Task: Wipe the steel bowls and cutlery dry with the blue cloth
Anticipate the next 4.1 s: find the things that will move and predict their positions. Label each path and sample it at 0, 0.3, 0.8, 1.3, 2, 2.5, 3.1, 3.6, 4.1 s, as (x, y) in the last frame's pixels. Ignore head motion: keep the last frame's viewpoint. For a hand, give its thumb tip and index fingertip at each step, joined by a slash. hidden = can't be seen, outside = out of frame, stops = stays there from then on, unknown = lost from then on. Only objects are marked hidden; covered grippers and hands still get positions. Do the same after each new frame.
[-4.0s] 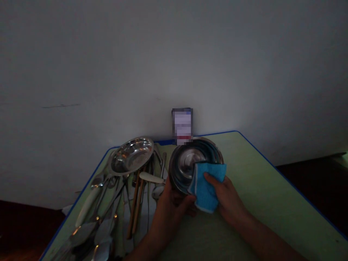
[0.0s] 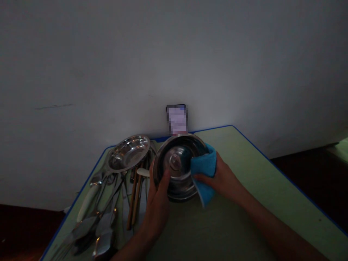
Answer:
steel bowl: (181, 167) (191, 172) (194, 190) (192, 191) (178, 162) (182, 173) (181, 135) (218, 129) (227, 128)
blue cloth: (204, 173) (213, 168) (210, 167) (213, 170) (211, 169) (212, 166) (204, 188) (245, 183) (252, 172)
left hand: (168, 168)/(162, 154) (181, 180)/(174, 158) (180, 192)/(187, 163) (178, 188)/(186, 159) (167, 165)/(163, 145) (172, 169)/(174, 155) (170, 146)/(166, 131) (201, 136)/(194, 124) (213, 129)/(206, 126)
right hand: (197, 172)/(203, 150) (205, 161)/(206, 153) (209, 164)/(207, 161) (209, 165)/(209, 169) (208, 157)/(212, 169) (208, 162)/(205, 154) (200, 172)/(201, 179) (242, 171)/(242, 173) (248, 161)/(249, 166)

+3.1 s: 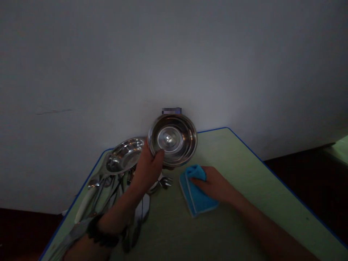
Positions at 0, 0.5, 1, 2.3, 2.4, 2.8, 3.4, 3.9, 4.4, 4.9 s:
steel bowl: (172, 141) (211, 133) (222, 130) (200, 136) stops
steel bowl: (126, 156) (126, 156) (126, 156) (128, 156) (130, 156) (131, 156) (127, 149) (141, 160) (155, 177) (147, 173)
blue cloth: (198, 190) (238, 184) (245, 174) (175, 154) (169, 159) (174, 154) (194, 164) (198, 161) (192, 156) (172, 169)
left hand: (164, 150)/(161, 135) (195, 139)/(189, 127) (208, 132)/(202, 129) (119, 151)/(117, 146) (120, 155)/(116, 149) (115, 157)/(107, 152) (106, 151)/(107, 149) (121, 146)/(125, 141) (140, 151)/(145, 147) (139, 146)/(146, 138)
right hand: (194, 175)/(195, 181) (235, 173)/(235, 174) (241, 163)/(242, 168) (170, 136)/(171, 136) (170, 144)/(170, 142) (174, 138)/(181, 139) (188, 139)/(186, 144) (193, 122)/(200, 131) (178, 138)/(182, 143) (168, 153)/(166, 133)

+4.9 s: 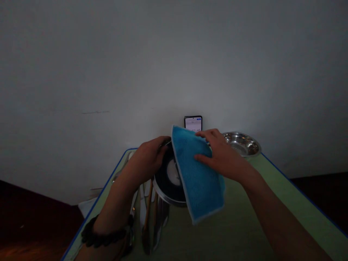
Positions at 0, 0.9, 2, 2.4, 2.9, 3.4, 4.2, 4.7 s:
steel bowl: (173, 174) (177, 165) (198, 176) (201, 180) stops
blue cloth: (198, 173) (203, 161) (231, 158) (218, 159) (194, 164) (198, 150) (191, 161) (185, 155)
left hand: (169, 147)/(173, 140) (171, 148)/(171, 157) (188, 162)/(188, 158) (191, 152)/(196, 149) (181, 151)/(181, 147) (164, 136)/(176, 138) (181, 146)/(178, 152) (180, 141)/(186, 148)
right hand: (195, 156)/(194, 137) (202, 138)/(204, 147) (232, 131)/(236, 139) (211, 141)/(215, 148) (210, 157)/(200, 137) (214, 134)/(209, 132) (197, 148)/(197, 137) (184, 160)/(185, 140)

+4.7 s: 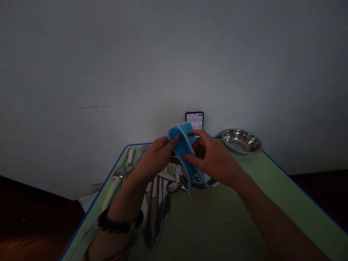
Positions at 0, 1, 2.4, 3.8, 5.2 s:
steel bowl: (201, 174) (201, 174) (198, 174) (191, 191) (191, 158)
blue cloth: (186, 151) (213, 141) (198, 152) (195, 161) (201, 137)
left hand: (181, 137)/(187, 145) (185, 141)/(190, 141) (186, 155)/(182, 166) (179, 167)/(181, 171) (179, 149)/(192, 132)
right hand: (186, 156)/(187, 136) (225, 125)/(219, 126) (206, 151)/(198, 146) (196, 164)/(194, 162) (207, 141)/(200, 129)

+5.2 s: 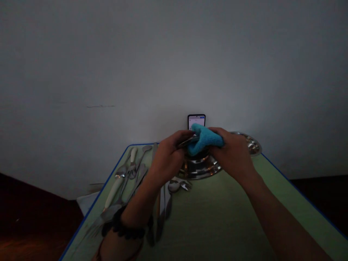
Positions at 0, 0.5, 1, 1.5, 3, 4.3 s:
steel bowl: (199, 157) (191, 136) (200, 159) (197, 165) (194, 158) (187, 140)
blue cloth: (204, 139) (209, 138) (211, 140) (209, 150) (211, 147) (207, 146)
left hand: (184, 149)/(197, 134) (181, 140)/(177, 122) (195, 145)/(201, 136) (193, 146)/(204, 140) (186, 144)/(194, 136) (175, 134)/(173, 122)
right hand: (211, 143)/(204, 131) (206, 142)/(203, 141) (209, 149)/(203, 137) (200, 146)/(208, 141) (208, 145)/(203, 144) (206, 139)/(201, 139)

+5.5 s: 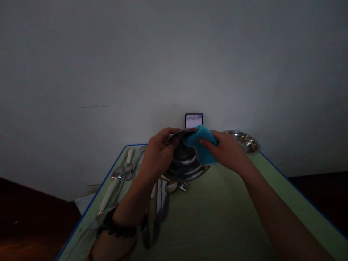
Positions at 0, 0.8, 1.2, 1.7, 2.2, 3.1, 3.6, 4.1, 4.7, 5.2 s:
steel bowl: (186, 155) (187, 150) (190, 158) (190, 160) (188, 152) stops
blue cloth: (203, 144) (207, 144) (205, 144) (205, 145) (206, 140) (208, 140) (206, 135) (206, 139) (206, 137) (207, 142)
left hand: (180, 140)/(184, 135) (174, 142)/(180, 130) (183, 143)/(186, 136) (184, 141)/(187, 138) (179, 136)/(183, 132) (178, 139)/(181, 132) (178, 135)/(179, 130) (179, 139)/(179, 134) (180, 137)/(181, 132) (176, 140)/(178, 135)
right hand: (202, 140)/(203, 143) (209, 141)/(206, 138) (205, 143)/(202, 140) (203, 144)/(201, 143) (203, 139)/(204, 142) (207, 142)/(202, 142) (203, 137)/(202, 139) (205, 142)/(201, 142) (202, 138)/(201, 139) (204, 143)/(201, 144)

